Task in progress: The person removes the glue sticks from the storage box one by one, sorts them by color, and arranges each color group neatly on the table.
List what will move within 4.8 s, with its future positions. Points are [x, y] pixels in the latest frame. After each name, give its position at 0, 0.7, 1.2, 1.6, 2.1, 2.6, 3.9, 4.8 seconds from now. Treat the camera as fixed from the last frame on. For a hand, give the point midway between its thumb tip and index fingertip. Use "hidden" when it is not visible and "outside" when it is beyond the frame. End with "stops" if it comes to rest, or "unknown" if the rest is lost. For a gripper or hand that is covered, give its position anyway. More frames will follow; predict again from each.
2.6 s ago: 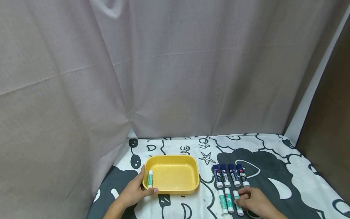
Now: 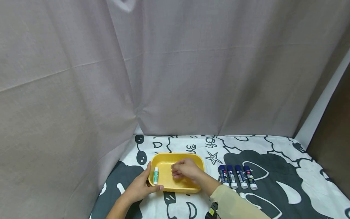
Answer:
green and white glue stick: [156, 176] [156, 176] [156, 176] [155, 176] [160, 172] [173, 168] [209, 171] [247, 193]
right hand: [177, 167] [169, 169] [164, 170] [160, 173] [165, 170] [179, 165] [214, 167] [252, 186]

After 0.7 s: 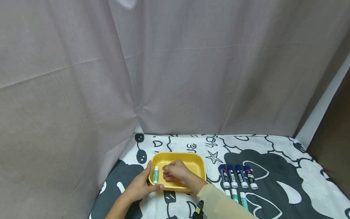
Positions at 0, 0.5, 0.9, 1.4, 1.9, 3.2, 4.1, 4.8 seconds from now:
green and white glue stick: [156, 175] [156, 175] [155, 175] [160, 171] [174, 167] [209, 170] [248, 192] [259, 207]
right hand: [169, 168] [164, 170] [161, 172] [165, 169] [179, 164] [215, 167] [252, 186] [263, 202]

